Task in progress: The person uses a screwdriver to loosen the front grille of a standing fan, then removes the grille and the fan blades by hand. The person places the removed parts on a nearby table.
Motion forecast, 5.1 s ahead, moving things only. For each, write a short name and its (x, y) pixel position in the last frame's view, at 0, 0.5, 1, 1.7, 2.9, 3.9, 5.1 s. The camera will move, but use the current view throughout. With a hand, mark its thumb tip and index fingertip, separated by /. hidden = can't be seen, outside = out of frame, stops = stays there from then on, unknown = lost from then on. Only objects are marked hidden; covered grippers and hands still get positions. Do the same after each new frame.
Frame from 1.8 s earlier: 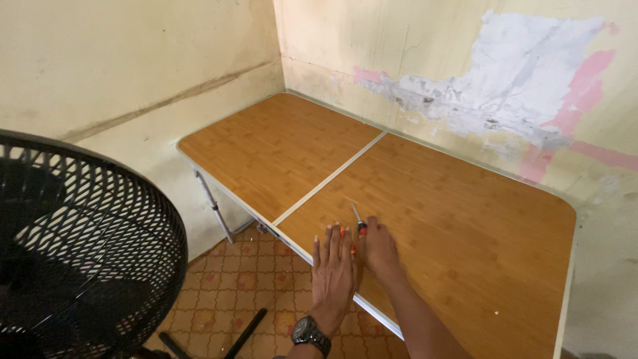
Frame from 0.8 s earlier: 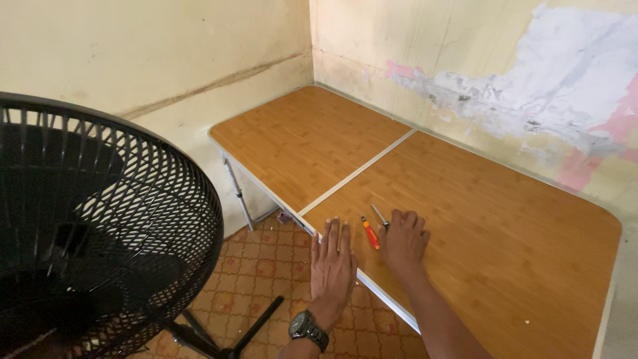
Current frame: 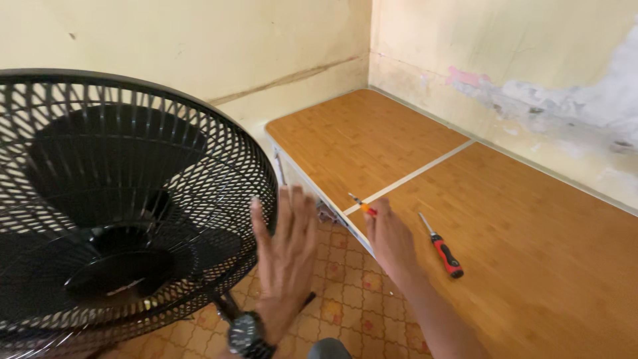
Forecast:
small orange screwdriver: (367, 208) (255, 187) (232, 172) (227, 164) (236, 175) (258, 139) (248, 137)
black front fan grille: (120, 224) (120, 224) (120, 224) (120, 224) (67, 212) (67, 213) (73, 216)
black standing fan: (135, 219) (135, 219) (135, 219) (135, 219) (120, 195) (116, 195) (123, 196)
left hand: (297, 238)/(304, 197) (234, 242)/(238, 192) (225, 237)/(230, 190) (189, 94)/(155, 66) (165, 98)/(153, 101) (182, 118)/(188, 111) (227, 141)/(186, 129)
right hand: (368, 213)/(376, 210) (272, 186)/(266, 160) (259, 169)/(252, 142) (255, 158)/(248, 135) (259, 163)/(252, 141) (265, 138)/(258, 125) (259, 135)/(246, 124)

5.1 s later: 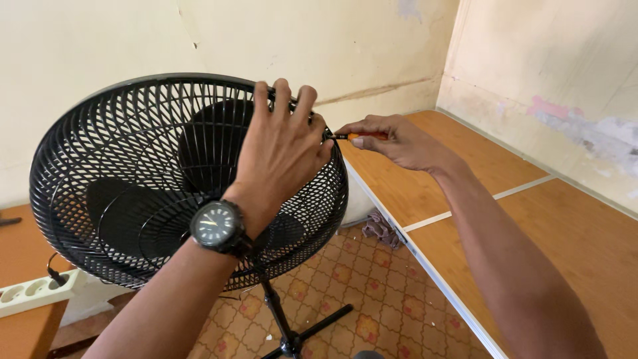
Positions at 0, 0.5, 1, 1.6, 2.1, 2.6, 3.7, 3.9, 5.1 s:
small orange screwdriver: (359, 137) (386, 154) (463, 252) (471, 262) hidden hidden hidden hidden hidden
black front fan grille: (189, 189) (190, 185) (199, 185) (197, 187) (197, 185) (200, 185) (204, 188) (203, 192) (199, 195)
left hand: (330, 141)/(298, 128) (333, 132)/(310, 116) (339, 130)/(316, 118) (343, 129)/(314, 118) (341, 125)/(325, 114) (341, 130)/(325, 114) (308, 104)/(294, 98) (310, 106)/(292, 102) (313, 114)/(296, 134)
right hand: (352, 141)/(340, 131) (380, 160)/(372, 147) (464, 253)/(469, 249) (469, 270)/(477, 263) (347, 134)/(345, 113) (344, 129)/(341, 120) (333, 116)/(333, 108) (332, 121)/(330, 109) (314, 107)/(297, 84)

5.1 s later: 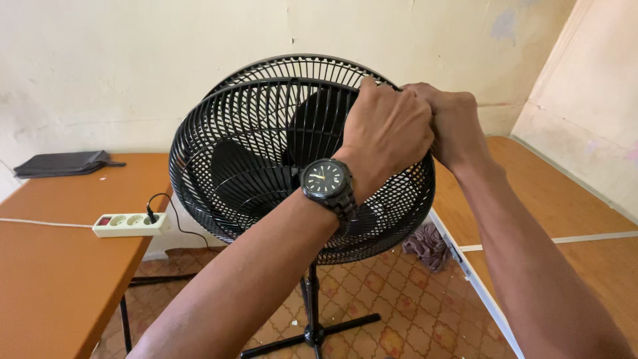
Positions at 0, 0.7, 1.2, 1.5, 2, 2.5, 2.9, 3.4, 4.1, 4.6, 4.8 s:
left hand: (414, 120)/(393, 136) (418, 128)/(404, 130) (332, 79)/(275, 105) (171, 104)/(180, 147) (170, 215)/(192, 192) (178, 207)/(201, 188) (176, 217)/(198, 195) (192, 253)/(216, 223) (198, 258)/(215, 231) (198, 252)/(216, 226) (199, 248)/(215, 228)
right hand: (413, 115)/(402, 92) (415, 144)/(412, 131) (412, 163)/(411, 143) (410, 163)/(406, 142) (412, 158)/(411, 150) (413, 159)/(410, 150) (412, 162)/(412, 149) (409, 155)/(411, 145) (417, 176)/(406, 169) (393, 229)/(381, 225) (370, 241)/(364, 234)

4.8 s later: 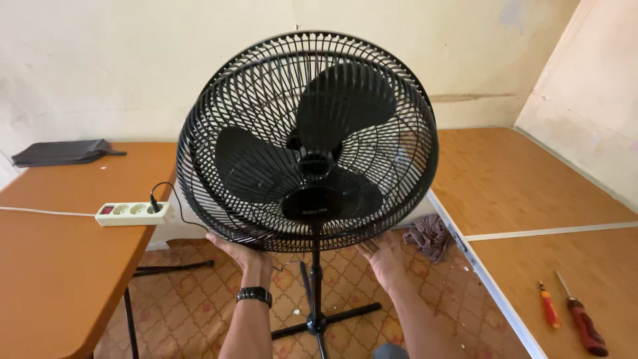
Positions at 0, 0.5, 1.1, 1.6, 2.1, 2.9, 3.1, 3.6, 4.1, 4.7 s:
black front fan grille: (309, 158) (306, 164) (304, 161) (302, 164) (309, 163) (310, 166) (309, 167) (314, 168) (326, 180) (364, 256)
left hand: (207, 238)/(221, 218) (206, 239)/(227, 213) (212, 231)/(227, 211) (211, 242)/(228, 218) (221, 242)/(238, 220) (220, 241)/(236, 219) (219, 239)/(237, 218) (219, 238)/(234, 218) (245, 226)/(249, 222) (240, 214)/(238, 221)
right hand: (377, 232)/(371, 224) (367, 246)/(370, 231) (363, 252)/(365, 230) (363, 245)/(364, 231) (368, 246)/(368, 236) (380, 250)/(398, 237) (385, 197)/(438, 174) (297, 125)/(345, 55) (329, 134)/(380, 125) (447, 204)/(486, 184)

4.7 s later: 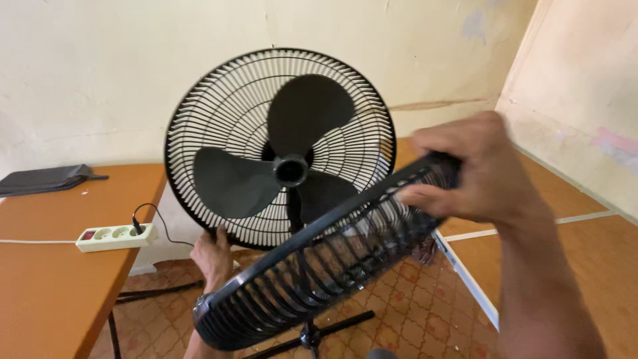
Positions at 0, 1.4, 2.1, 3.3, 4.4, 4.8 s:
black front fan grille: (329, 254) (427, 282) (535, 287) outside outside outside
black standing fan: (290, 170) (329, 181) stops
left hand: (222, 227)/(220, 234) (313, 279)/(329, 283) (427, 258)/(413, 260) outside/(603, 260) outside outside
right hand: (398, 200)/(436, 181) (527, 225)/(571, 206) outside outside outside outside

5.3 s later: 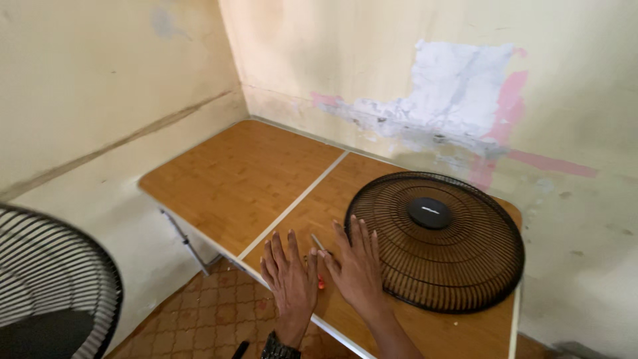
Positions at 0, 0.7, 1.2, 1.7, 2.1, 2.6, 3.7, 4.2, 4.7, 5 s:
black standing fan: (35, 309) (35, 309) (35, 309) (35, 309) (35, 309) (35, 309) outside outside outside outside
left hand: (313, 251)/(289, 232) (164, 324)/(128, 310) outside outside outside outside outside outside outside outside
right hand: (321, 252)/(339, 221) (181, 326)/(182, 278) outside outside outside outside outside outside outside outside

